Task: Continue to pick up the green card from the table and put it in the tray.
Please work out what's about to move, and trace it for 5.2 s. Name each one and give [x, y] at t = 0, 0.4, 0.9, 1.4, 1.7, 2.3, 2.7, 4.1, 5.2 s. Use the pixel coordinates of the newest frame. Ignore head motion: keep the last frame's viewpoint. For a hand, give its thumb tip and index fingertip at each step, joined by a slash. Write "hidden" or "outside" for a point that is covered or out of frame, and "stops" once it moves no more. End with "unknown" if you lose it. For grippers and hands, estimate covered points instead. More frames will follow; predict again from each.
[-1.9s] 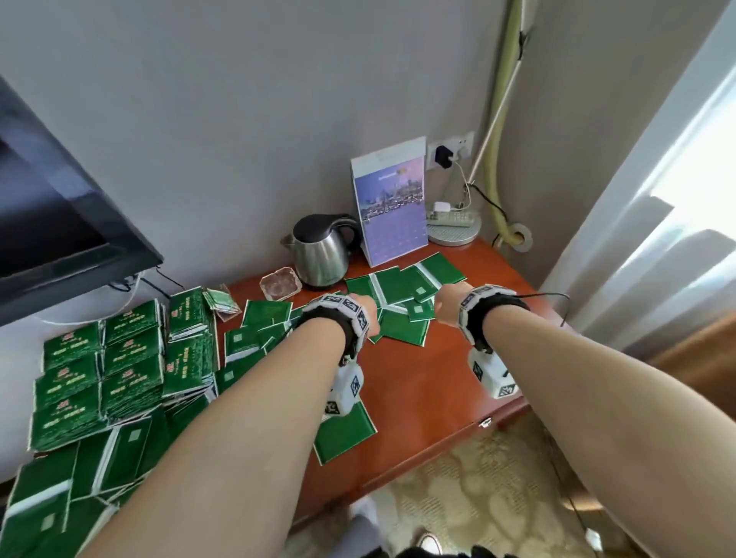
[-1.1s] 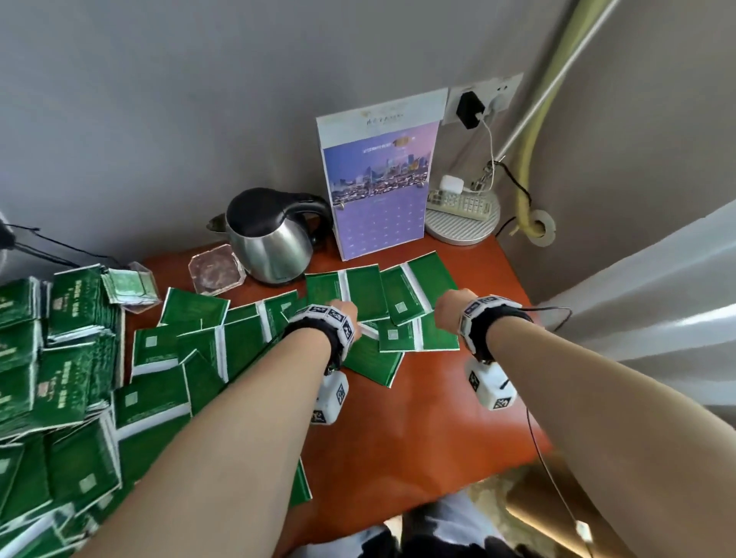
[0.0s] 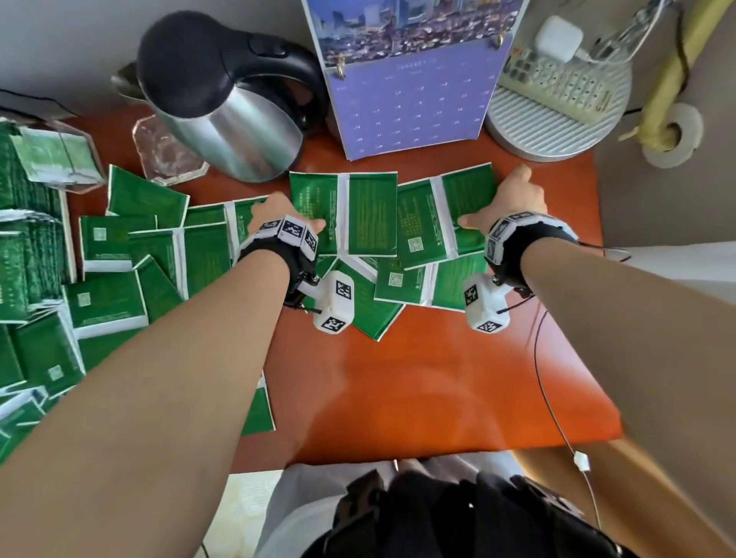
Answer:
green card with white stripe: [344, 214] [343, 211] [321, 217] [355, 205] [363, 211] [361, 212] [335, 211] outside [8, 238]
green card with white stripe: [446, 214] [448, 213] [465, 221] [437, 215] [434, 217] [431, 211] [400, 223] outside outside
left hand: [323, 221]/[283, 210] [322, 217]/[290, 214] [305, 231]/[284, 214] [376, 246]/[351, 190] [360, 245]/[361, 200] [335, 238]/[354, 186] [291, 244]/[326, 178] outside [38, 265]/outside
right hand: [462, 222]/[512, 190] [459, 219]/[496, 207] [508, 208]/[505, 201] [427, 255]/[459, 192] [441, 241]/[458, 196] [437, 235]/[439, 188] [422, 252]/[382, 192] outside [25, 171]/outside

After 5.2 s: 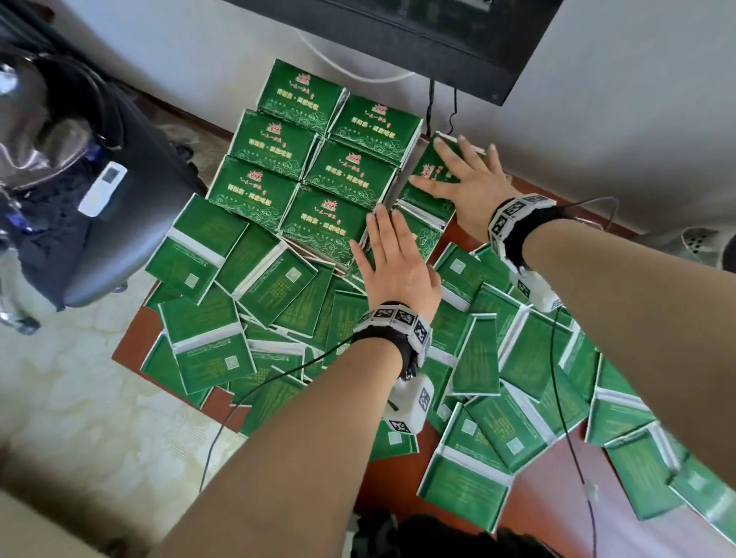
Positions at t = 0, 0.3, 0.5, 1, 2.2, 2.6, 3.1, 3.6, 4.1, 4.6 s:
green card with white stripe: [416, 234] [400, 250] stops
green card with white stripe: [704, 492] [704, 492] [704, 492] [704, 492] [704, 492] [704, 492] [704, 492] [704, 492] [727, 483] [718, 479]
left hand: [426, 269]/[392, 216] [379, 251]/[359, 240] [336, 269]/[335, 279] [354, 272]/[368, 291] [361, 283]/[358, 289] [475, 375]/[453, 382] [613, 455]/[590, 455] [637, 471]/[625, 478] [668, 453]/[708, 419] [661, 434]/[709, 408]
right hand: [473, 199]/[411, 172] [466, 197]/[422, 153] [447, 195]/[433, 149] [428, 214]/[440, 206] [424, 223]/[436, 209] [583, 325]/[570, 322] outside outside outside outside

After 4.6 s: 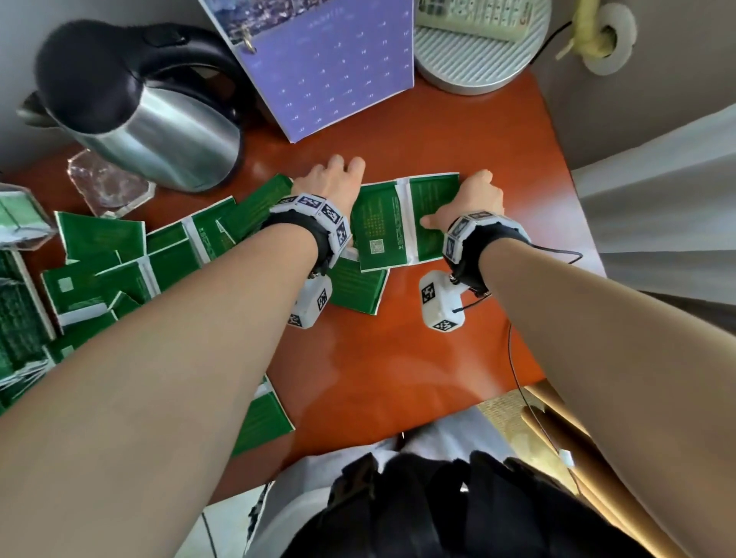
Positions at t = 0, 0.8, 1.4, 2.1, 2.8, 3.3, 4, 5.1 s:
green card with white stripe: [406, 221] [415, 221] [462, 275] [464, 361] [436, 382] outside outside outside
green card with white stripe: [359, 282] [362, 271] [374, 278] [395, 392] [374, 477] outside outside outside
left hand: [339, 235]/[345, 180] [336, 220]/[333, 205] [350, 306]/[349, 264] [420, 436]/[398, 378] [310, 480]/[352, 422] outside outside outside
right hand: [424, 219]/[471, 191] [441, 223]/[458, 211] [485, 279]/[481, 243] [451, 421]/[453, 357] [478, 425]/[431, 384] outside outside outside

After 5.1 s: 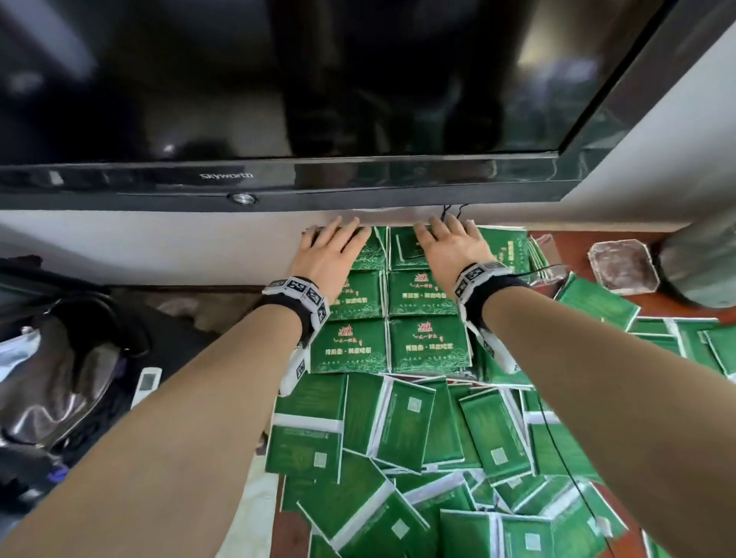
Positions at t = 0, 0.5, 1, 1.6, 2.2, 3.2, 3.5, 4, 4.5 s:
green card with white stripe: [642, 367] [642, 367] [642, 367] [642, 367] [642, 367] [642, 367] [642, 367] [646, 385] [633, 383]
left hand: [328, 272]/[365, 223] [345, 278]/[369, 228] [342, 274]/[364, 217] [374, 313]/[389, 256] [522, 539]/outside [702, 454]/[675, 446] [681, 403]/[676, 399] [684, 359]/[693, 357] [650, 368]/[677, 351]
right hand: [446, 252]/[421, 216] [414, 265]/[413, 214] [415, 271]/[413, 216] [477, 300]/[472, 274] outside outside outside outside/[733, 328] outside/[729, 319]

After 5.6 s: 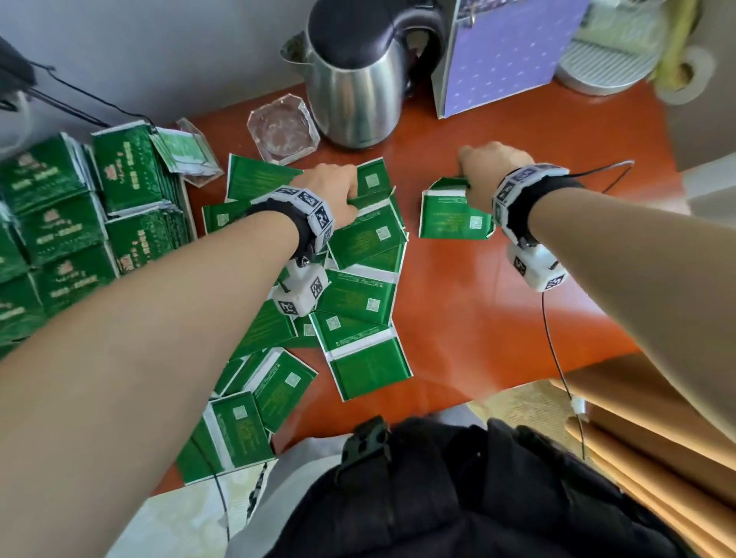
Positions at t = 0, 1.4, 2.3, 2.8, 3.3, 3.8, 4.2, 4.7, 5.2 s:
green card with white stripe: [455, 212] [446, 224] [117, 112] outside outside [31, 242] [52, 235] [62, 232] [31, 237]
green card with white stripe: [366, 228] [379, 219] [57, 126] outside outside [3, 257] [32, 250] [33, 248] [3, 251]
left hand: [346, 211]/[350, 197] [358, 245]/[372, 207] outside outside outside outside outside [10, 274]/outside outside
right hand: [483, 184]/[474, 170] [460, 229]/[452, 197] [167, 149]/[63, 41] outside outside [52, 254]/[12, 215] [47, 239]/[20, 202] [61, 248]/[22, 205] [46, 264]/[10, 217]

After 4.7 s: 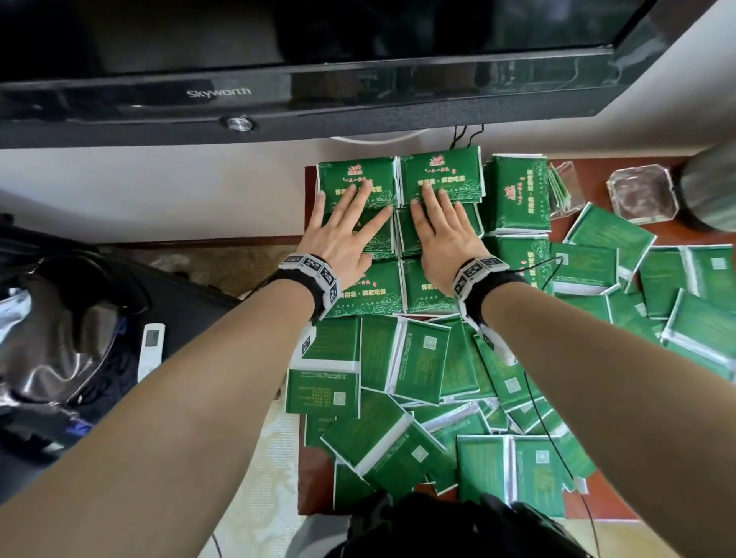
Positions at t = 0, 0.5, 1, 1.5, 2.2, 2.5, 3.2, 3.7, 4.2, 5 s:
green card with white stripe: [425, 229] [423, 229] [453, 256] [453, 256] [453, 256] [453, 256] [453, 256] [453, 256] [453, 256] hidden
green card with white stripe: [373, 234] [373, 232] [357, 233] [357, 233] [357, 233] [357, 233] hidden hidden hidden hidden
green card with white stripe: [701, 334] [701, 334] [701, 334] [701, 334] [701, 334] [684, 344] [672, 334] [685, 340] outside outside
green card with white stripe: [678, 433] [678, 433] [678, 433] [678, 433] [678, 433] [678, 433] [678, 433] [678, 433] [678, 433] [664, 473]
left hand: [369, 254]/[387, 204] [372, 260]/[373, 216] [493, 354]/[484, 346] [658, 422]/[634, 411] [670, 413]/[654, 408] [662, 395]/[631, 346] [641, 371]/[628, 345] [631, 372]/[621, 350] [653, 412]/[651, 394] [667, 518]/[687, 461]
right hand: [432, 245]/[419, 198] [448, 259]/[432, 208] [570, 369]/[573, 373] outside outside [719, 337]/[714, 330] [686, 324]/[716, 296] [699, 328]/[722, 316] outside outside

